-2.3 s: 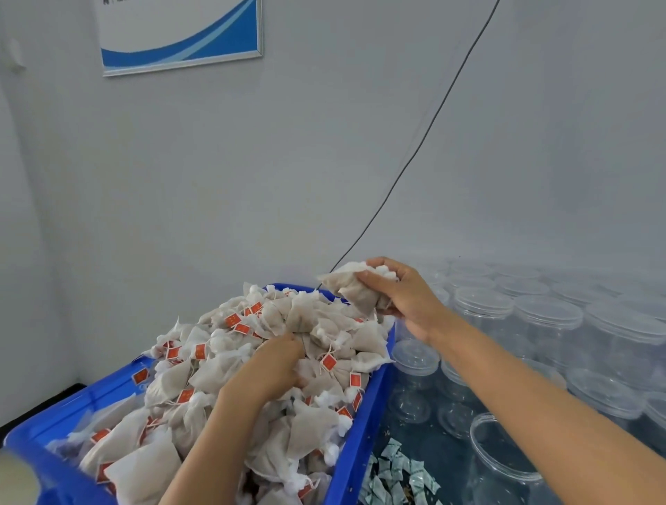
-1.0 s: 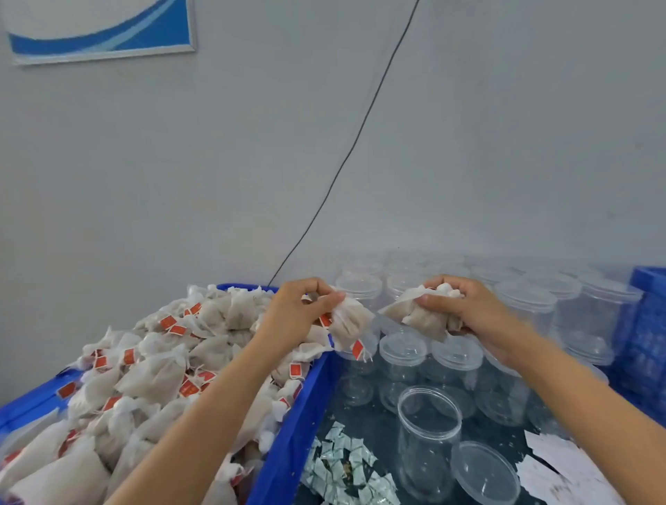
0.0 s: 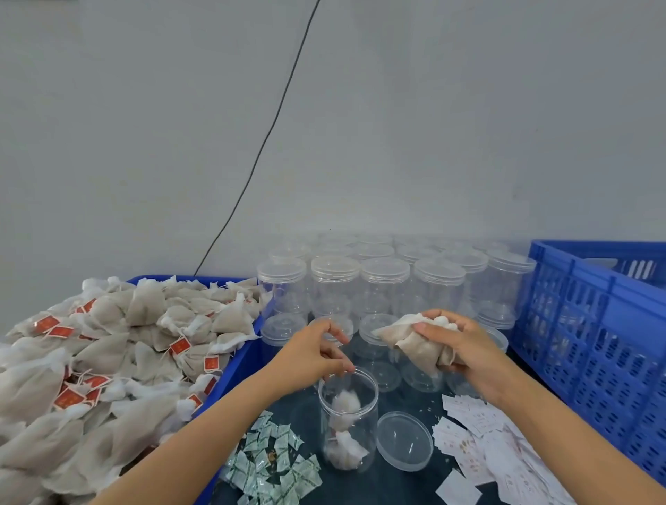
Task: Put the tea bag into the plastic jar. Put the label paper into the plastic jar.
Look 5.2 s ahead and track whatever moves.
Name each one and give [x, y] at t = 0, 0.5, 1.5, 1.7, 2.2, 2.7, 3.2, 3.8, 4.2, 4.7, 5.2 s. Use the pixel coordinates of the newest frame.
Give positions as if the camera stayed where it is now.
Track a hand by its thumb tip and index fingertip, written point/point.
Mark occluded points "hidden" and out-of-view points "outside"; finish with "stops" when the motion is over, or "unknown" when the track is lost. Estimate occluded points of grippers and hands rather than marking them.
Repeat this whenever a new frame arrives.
handful of white tea bags: [418, 339] [373, 358] [349, 379] [356, 363] [344, 413] [349, 416] stops
small green sachet: hidden hidden hidden hidden hidden [289, 437] [307, 353] hidden hidden hidden hidden
white label paper: hidden hidden hidden hidden hidden hidden hidden [466, 408] [474, 400] [357, 402] [356, 411]
left hand: [346, 362]/[346, 342] [357, 355]/[352, 349] [319, 367]/[328, 355] [312, 358]/[323, 352] [279, 380]/[290, 377] [284, 438]/[287, 420] [314, 362]/[298, 367] [346, 371]/[331, 363] [360, 437]/[351, 354] [361, 431]/[339, 347] [355, 437]/[342, 367]
right hand: [414, 326]/[411, 321] [365, 349]/[362, 336] [329, 376]/[335, 368] [351, 340]/[338, 336] [351, 384]/[341, 391] [374, 346]/[356, 359] [431, 365]/[415, 364] [463, 413]/[470, 399] [488, 396]/[482, 401] [351, 377]/[348, 377] [368, 366]/[345, 379]

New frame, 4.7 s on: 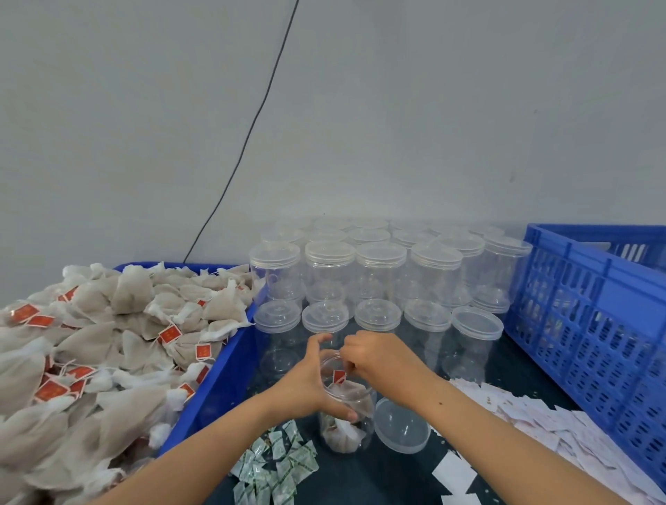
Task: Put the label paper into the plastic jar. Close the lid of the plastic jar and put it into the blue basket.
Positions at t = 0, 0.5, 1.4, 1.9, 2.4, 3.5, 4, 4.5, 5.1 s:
clear plastic jar: [347, 406] [346, 403] [345, 355] [347, 340] [337, 343] [339, 344] [333, 351] [359, 327] [470, 311]
clear round jar lid: [402, 425] [402, 425] [391, 335] [394, 307] [369, 315] [374, 321] [364, 329] [379, 288] [492, 261]
handful of white tea bags: [349, 399] [346, 397] [341, 354] [349, 334] [339, 341] [341, 339] [336, 347] [356, 337] [475, 323]
small bunch of white tea bags: [343, 433] [343, 434] [334, 380] [330, 356] [316, 356] [320, 357] [315, 361] [345, 356] [469, 347]
white label paper: [354, 387] [352, 397] [355, 357] [370, 343] [354, 355] hidden hidden [374, 320] [473, 288]
left hand: [358, 416]/[335, 333] [351, 422]/[338, 353] [365, 387]/[347, 320] [331, 314]/[322, 307] [324, 316]/[343, 344] [318, 315]/[341, 332] [326, 319]/[338, 344] [333, 315]/[379, 342] [440, 288]/[449, 263]
right hand: [348, 362]/[344, 362] [364, 352]/[341, 365] [376, 361]/[389, 285] [365, 306]/[378, 267] [354, 318]/[357, 273] [362, 316]/[356, 289] [350, 330]/[349, 296] [368, 336]/[397, 284] [462, 306]/[482, 284]

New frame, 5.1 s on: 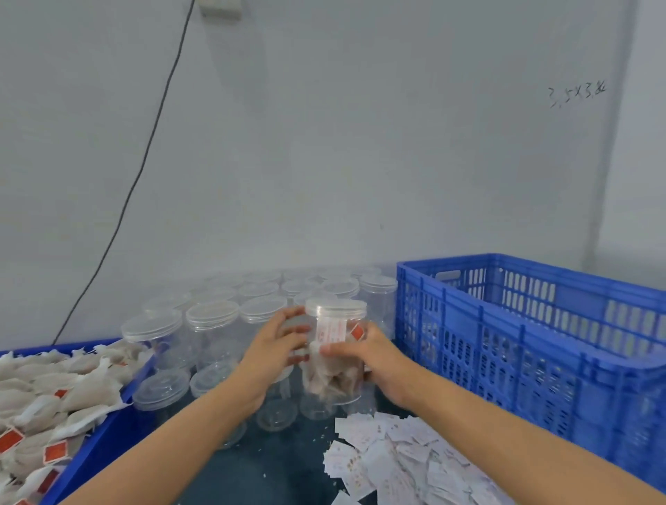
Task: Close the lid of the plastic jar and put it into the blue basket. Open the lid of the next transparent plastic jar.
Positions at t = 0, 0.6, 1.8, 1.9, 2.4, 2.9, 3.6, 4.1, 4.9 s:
clear plastic jar: [334, 351] [426, 243] [432, 290] stops
clear round jar lid: [335, 307] [427, 214] [431, 271] stops
clear plastic jar: [326, 321] [326, 321] [326, 321] [326, 321] [326, 321] [326, 321] [322, 326] [330, 317] [271, 447]
clear round jar lid: [327, 299] [327, 299] [327, 299] [327, 299] [327, 299] [327, 299] [322, 306] [332, 293] [275, 410]
handful of white tea bags: [335, 362] [425, 254] hidden hidden hidden hidden hidden hidden hidden
small bunch of white tea bags: [333, 385] [424, 268] hidden hidden hidden hidden hidden hidden hidden
white label paper: [331, 331] [419, 239] hidden hidden hidden hidden hidden hidden hidden
left hand: [305, 335]/[310, 311] [401, 231]/[406, 205] [423, 262]/[425, 263] [424, 264]/[425, 261] [371, 254]/[372, 257] [275, 304]/[288, 288] [317, 314]/[294, 280] [320, 318]/[297, 280] [280, 498]/[239, 412]
right hand: [318, 349]/[343, 325] [407, 229]/[415, 223] [438, 291]/[438, 288] [441, 283]/[441, 279] [410, 270]/[405, 260] [344, 320]/[349, 303] [304, 336]/[338, 306] [308, 327]/[341, 288] [249, 473]/[277, 417]

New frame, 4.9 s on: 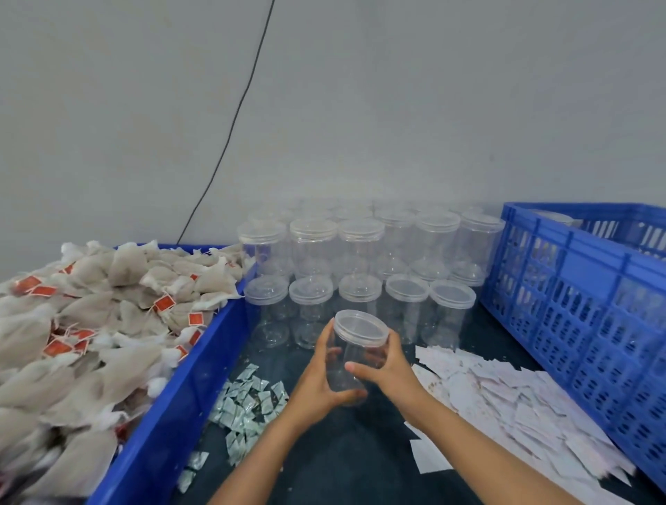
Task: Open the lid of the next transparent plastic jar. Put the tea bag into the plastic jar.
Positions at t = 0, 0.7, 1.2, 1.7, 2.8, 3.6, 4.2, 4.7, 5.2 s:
clear plastic jar: [355, 357] [349, 350] [366, 355] [371, 362] [365, 364] [353, 358] [338, 351] [337, 359] [336, 358]
clear round jar lid: [360, 327] [354, 322] [377, 333] [386, 342] [382, 343] [379, 349] [403, 353] [384, 372] [384, 384]
left hand: [371, 396]/[336, 319] [362, 391]/[335, 316] [368, 396]/[351, 318] [367, 401]/[358, 324] [360, 400]/[355, 322] [347, 399]/[353, 337] [354, 388]/[330, 342] [351, 394]/[323, 345] [319, 352]/[289, 324]
right hand: [343, 370]/[368, 330] [336, 331]/[332, 309] [363, 351]/[349, 311] [357, 332]/[369, 316] [361, 356]/[371, 301] [416, 371]/[364, 348] [381, 379]/[406, 331] [370, 396]/[394, 358] [379, 318]/[364, 303]

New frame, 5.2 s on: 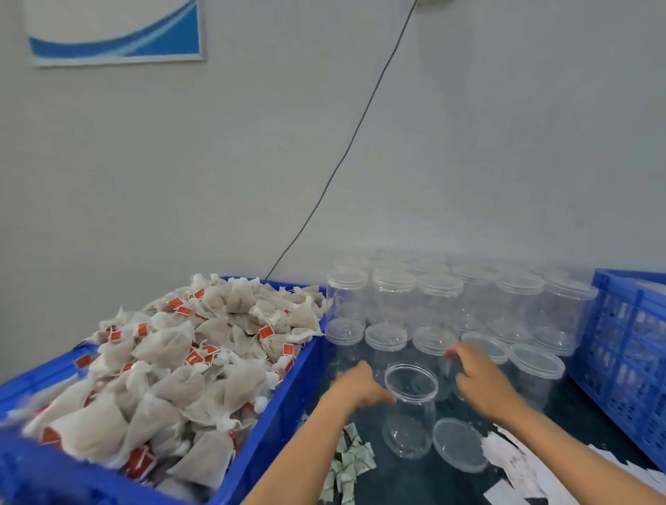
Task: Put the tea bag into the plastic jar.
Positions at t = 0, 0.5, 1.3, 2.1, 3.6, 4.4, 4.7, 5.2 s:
handful of white tea bags: hidden hidden [262, 298] [272, 311] [302, 302] [312, 303] [362, 301] [429, 317]
small bunch of white tea bags: hidden hidden hidden hidden [211, 289] [220, 306] [233, 301] [367, 332]
left hand: [395, 398]/[364, 366] [255, 316]/[259, 297] [263, 298]/[256, 290] [242, 296]/[232, 278] [213, 274]/[205, 271] [220, 296]/[218, 295] [233, 298]/[232, 283] [366, 319]/[362, 323]
right hand: [456, 373]/[440, 356] [305, 338]/[294, 326] [248, 315]/[257, 282] [267, 313]/[270, 305] [292, 301]/[292, 293] [308, 297]/[309, 293] [352, 299]/[355, 293] [418, 312]/[422, 310]

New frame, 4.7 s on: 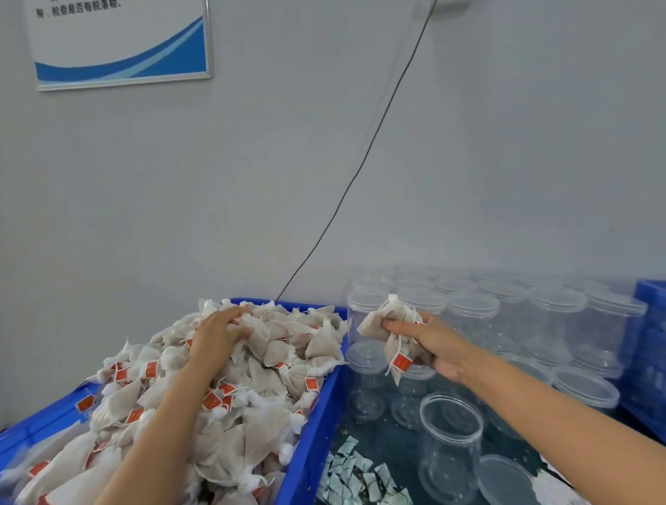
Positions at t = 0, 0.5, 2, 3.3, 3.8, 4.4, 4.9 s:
handful of white tea bags: [394, 328] [469, 344] [499, 400] [503, 383] [499, 386] [487, 379] [464, 396]
small bunch of white tea bags: [250, 331] [403, 365] [457, 472] stops
left hand: [249, 327]/[248, 310] [399, 348]/[397, 354] [472, 359]/[467, 357] [449, 375]/[447, 377] [461, 401]/[451, 385] [448, 426]/[450, 440] [408, 393]/[422, 401]
right hand: [383, 326]/[385, 319] [457, 338]/[461, 336] [477, 389]/[479, 390] [494, 354]/[489, 365] [503, 348]/[491, 374] [486, 360]/[477, 365] [452, 378]/[456, 376]

